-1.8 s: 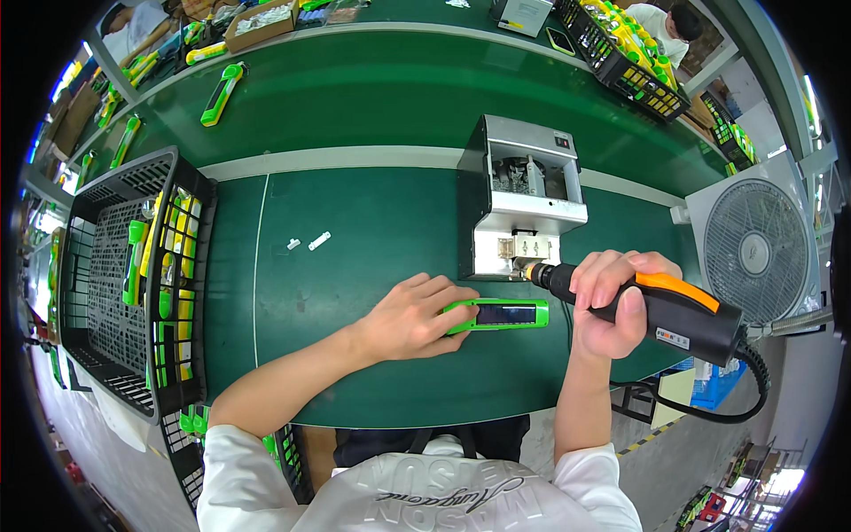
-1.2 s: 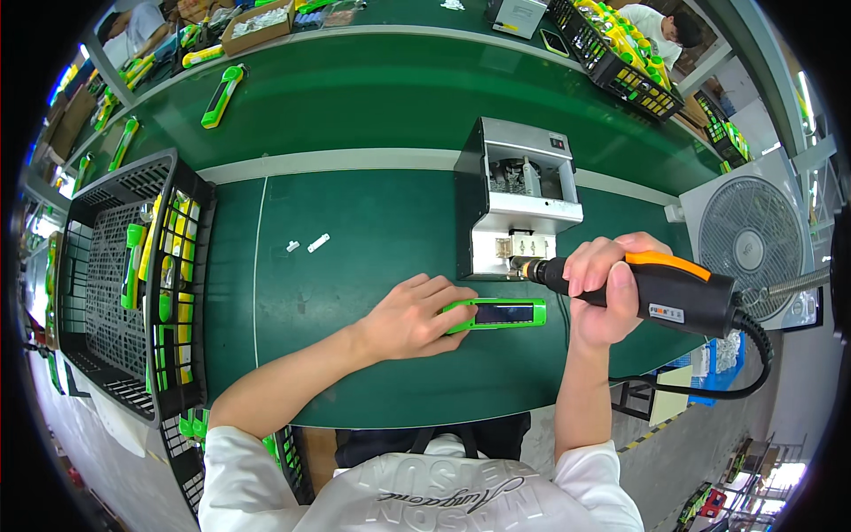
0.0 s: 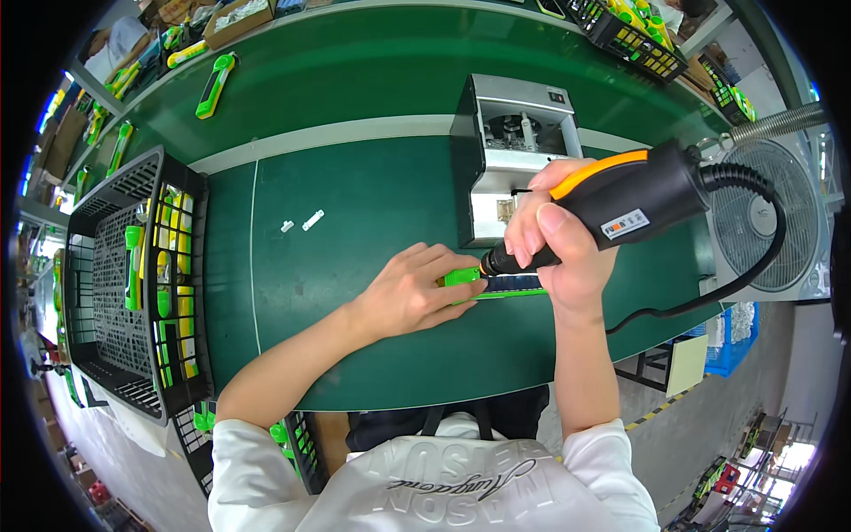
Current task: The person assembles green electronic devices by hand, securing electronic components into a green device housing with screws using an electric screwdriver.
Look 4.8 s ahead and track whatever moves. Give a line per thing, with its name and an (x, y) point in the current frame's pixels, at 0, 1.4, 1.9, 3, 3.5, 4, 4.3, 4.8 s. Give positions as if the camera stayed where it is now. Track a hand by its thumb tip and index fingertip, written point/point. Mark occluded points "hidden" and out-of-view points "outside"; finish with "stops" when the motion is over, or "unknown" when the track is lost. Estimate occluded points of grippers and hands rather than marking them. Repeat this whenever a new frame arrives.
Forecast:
black and orange electric screwdriver: (605, 209) (647, 293) (622, 292) (655, 304) (682, 301) (679, 235) (666, 235) (631, 200)
green and yellow flashlight: (489, 283) (459, 347) (218, 483) (185, 475) hidden hidden hidden hidden
green and yellow flashlight: (214, 86) (214, 86) (214, 86) (214, 86) (220, 70) (299, 177) (421, 314) (437, 304)
left hand: (465, 303)/(479, 285) (464, 341)/(467, 327) (238, 493)/(225, 494) (267, 204)/(260, 202) (209, 82)/(199, 82) (389, 212)/(313, 135) (507, 360)/(511, 307) (499, 322)/(514, 281)
right hand: (543, 207)/(539, 176) (662, 297)/(664, 250) (650, 289)/(641, 262) (665, 303)/(658, 275) (690, 308)/(689, 278) (695, 222)/(685, 192) (655, 218)/(654, 186) (568, 185)/(586, 159)

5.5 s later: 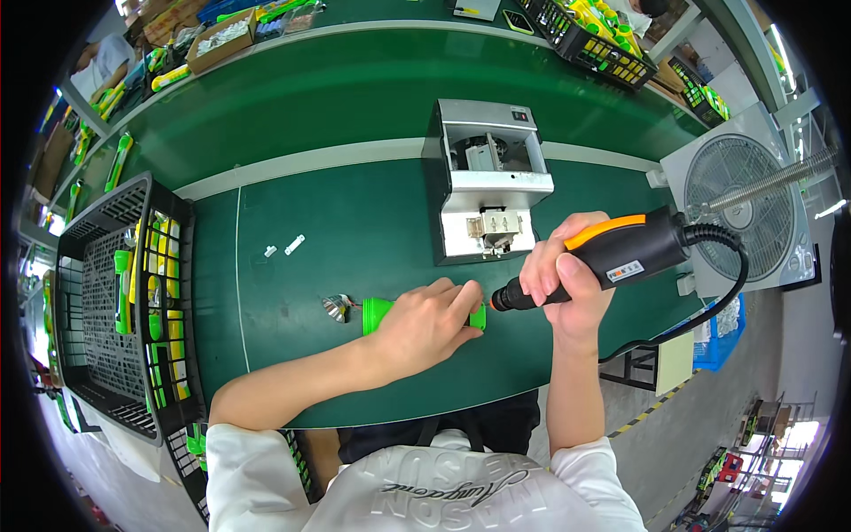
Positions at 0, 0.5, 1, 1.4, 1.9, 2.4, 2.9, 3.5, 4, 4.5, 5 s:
black and orange electric screwdriver: (598, 259) (579, 267) (565, 299) (636, 269) (613, 253) (602, 219) (591, 282) (571, 294) (570, 306) (629, 257) (589, 172)
green and yellow flashlight: (423, 315) (421, 316) (423, 314) (419, 310) (421, 311) (420, 309) (420, 308) (419, 305) (420, 304) (444, 305) (441, 306)
left hand: (476, 332)/(468, 307) (476, 333)/(466, 307) (478, 332)/(468, 305) (474, 321)/(474, 292) (471, 324)/(473, 297) (467, 319)/(475, 297) (468, 319)/(475, 296) (469, 319)/(475, 297) (468, 320)/(474, 296) (459, 331)/(467, 296) (407, 327)/(420, 307)
right hand: (563, 258)/(564, 229) (530, 267)/(542, 245) (513, 299)/(528, 282) (646, 257)/(646, 216) (567, 228)/(585, 202) (564, 211)/(561, 191) (555, 284)/(559, 259) (529, 296)/(544, 277) (528, 314)/(542, 282) (613, 245)/(616, 210) (550, 157)/(552, 146)

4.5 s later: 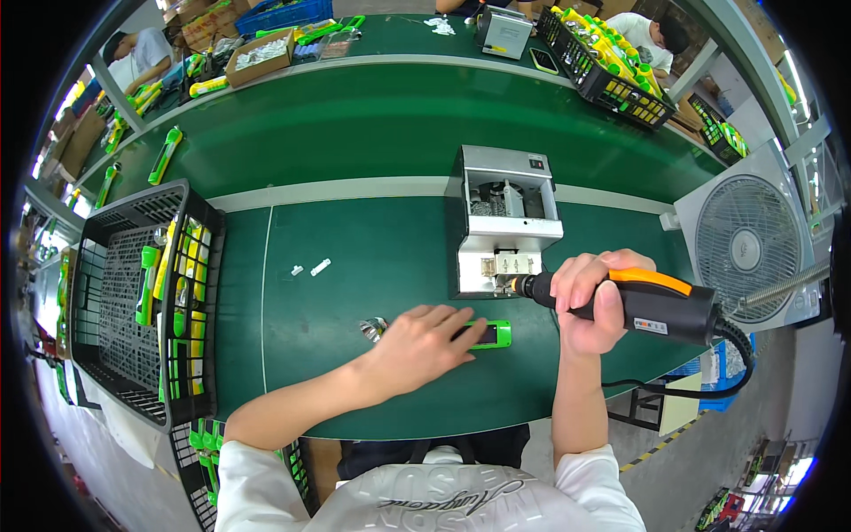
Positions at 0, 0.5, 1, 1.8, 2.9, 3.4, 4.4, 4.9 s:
black and orange electric screwdriver: (622, 301) (593, 221) (576, 299) (546, 325) (624, 294) (603, 281) (557, 288) (541, 292)
left hand: (467, 360)/(477, 328) (419, 352)/(433, 335) (439, 347)/(453, 328) (439, 348)/(452, 331) (434, 346)/(444, 335) (436, 350)/(443, 338) (438, 353)/(458, 338) (440, 351)/(457, 338)
right hand: (607, 289)/(614, 257) (558, 207)/(561, 196) (533, 310)/(531, 270) (489, 331)/(500, 308) (622, 278)/(627, 248) (571, 258)/(577, 226) (519, 281)/(519, 253) (480, 299)/(495, 283)

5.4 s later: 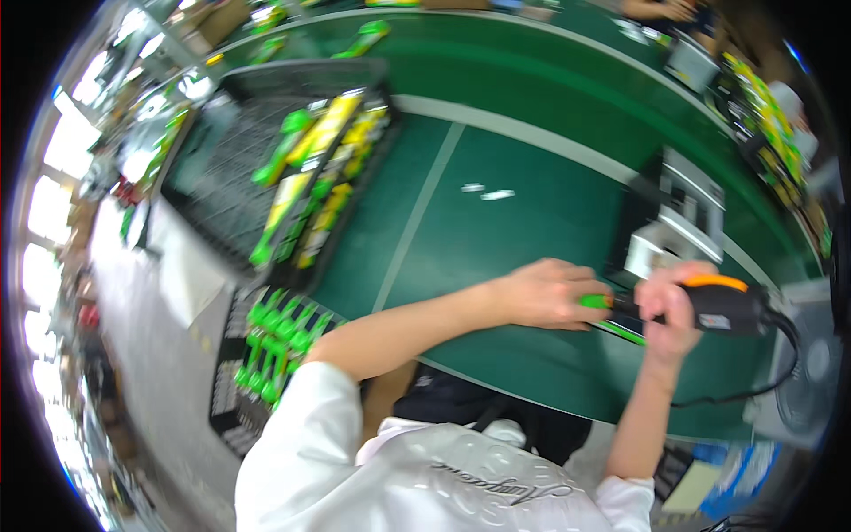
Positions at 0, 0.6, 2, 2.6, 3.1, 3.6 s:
black and orange electric screwdriver: (698, 307) (704, 366) (711, 385) (721, 399) (748, 367) (746, 329)
green and yellow flashlight: (613, 317) (278, 403) hidden hidden hidden hidden
green and yellow flashlight: (282, 148) (282, 148) (282, 148) (285, 143) (187, 123) (386, 184)
left hand: (587, 322)/(601, 311) (276, 428)/(263, 416) (322, 429)/(330, 411) (276, 179)/(262, 154) (176, 136)/(163, 135) (311, 262)/(295, 159)
right hand: (669, 289)/(682, 272) (732, 363)/(733, 344) (722, 379)/(724, 354) (728, 395)/(733, 373) (761, 358)/(765, 333) (747, 301)/(755, 287)

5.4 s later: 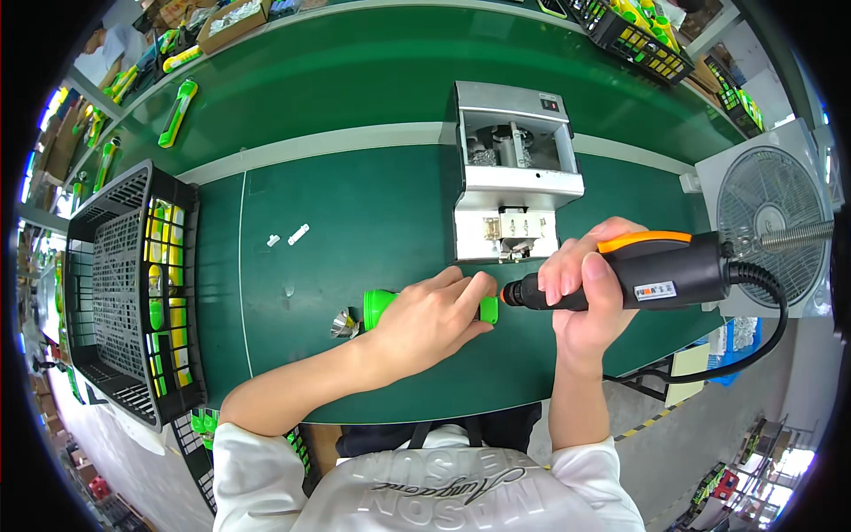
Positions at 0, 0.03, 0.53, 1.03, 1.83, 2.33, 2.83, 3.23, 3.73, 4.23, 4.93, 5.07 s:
black and orange electric screwdriver: (622, 275) (620, 274) (599, 287) (629, 310) (623, 186) (627, 296) (606, 314) (593, 331) (659, 316) (642, 309) (616, 270) (599, 282)
green and yellow flashlight: (431, 310) (430, 310) (428, 309) (429, 309) (429, 308) (431, 307) (432, 308) (432, 307) (447, 306) (448, 308) (476, 293) (475, 294)
left hand: (488, 325)/(484, 291) (488, 325)/(484, 291) (484, 326)/(481, 292) (487, 325)/(484, 294) (485, 322)/(491, 290) (487, 323)/(491, 300) (486, 327)/(493, 299) (484, 325)/(491, 298) (498, 324)/(507, 294) (412, 326)/(426, 296) (450, 308)/(465, 287) (450, 308)/(465, 288)
right hand: (587, 255)/(597, 227) (587, 255)/(597, 227) (539, 276)/(562, 250) (612, 313)/(623, 269) (550, 164)/(562, 164) (591, 294)/(591, 255) (565, 318)/(569, 277) (524, 324)/(546, 299) (666, 312)/(672, 261) (585, 283)/(625, 248) (575, 262)/(579, 228) (553, 274)/(561, 240)

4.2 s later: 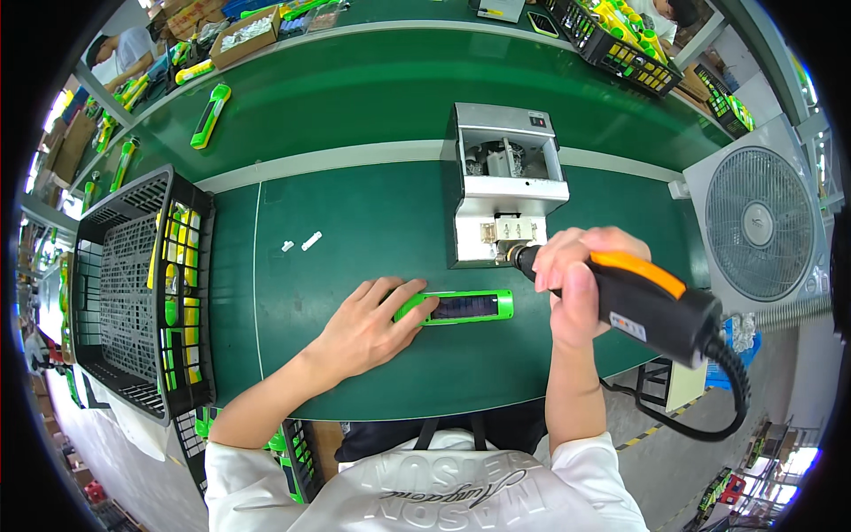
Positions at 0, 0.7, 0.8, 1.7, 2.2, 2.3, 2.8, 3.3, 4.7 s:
black and orange electric screwdriver: (622, 293) (597, 260) (583, 271) (560, 292) (562, 308) (563, 312) (635, 270) (609, 198) (539, 249)
green and yellow flashlight: (449, 309) (477, 293) (476, 294) (472, 295) (472, 294) (472, 294) (473, 303) (473, 304) (459, 308)
left hand: (415, 328)/(429, 299) (450, 311)/(465, 290) (450, 311)/(465, 291) (450, 312)/(464, 291) (448, 312)/(464, 291) (447, 314)/(462, 292) (452, 321)/(455, 301) (451, 320)/(452, 302) (447, 321)/(442, 293)
right hand: (570, 273)/(603, 240) (560, 254)/(563, 225) (541, 266)/(547, 237) (505, 288)/(521, 262) (499, 302)/(516, 282) (510, 310)/(527, 283) (644, 260)/(641, 222) (557, 185)/(562, 169) (466, 261)/(484, 237)

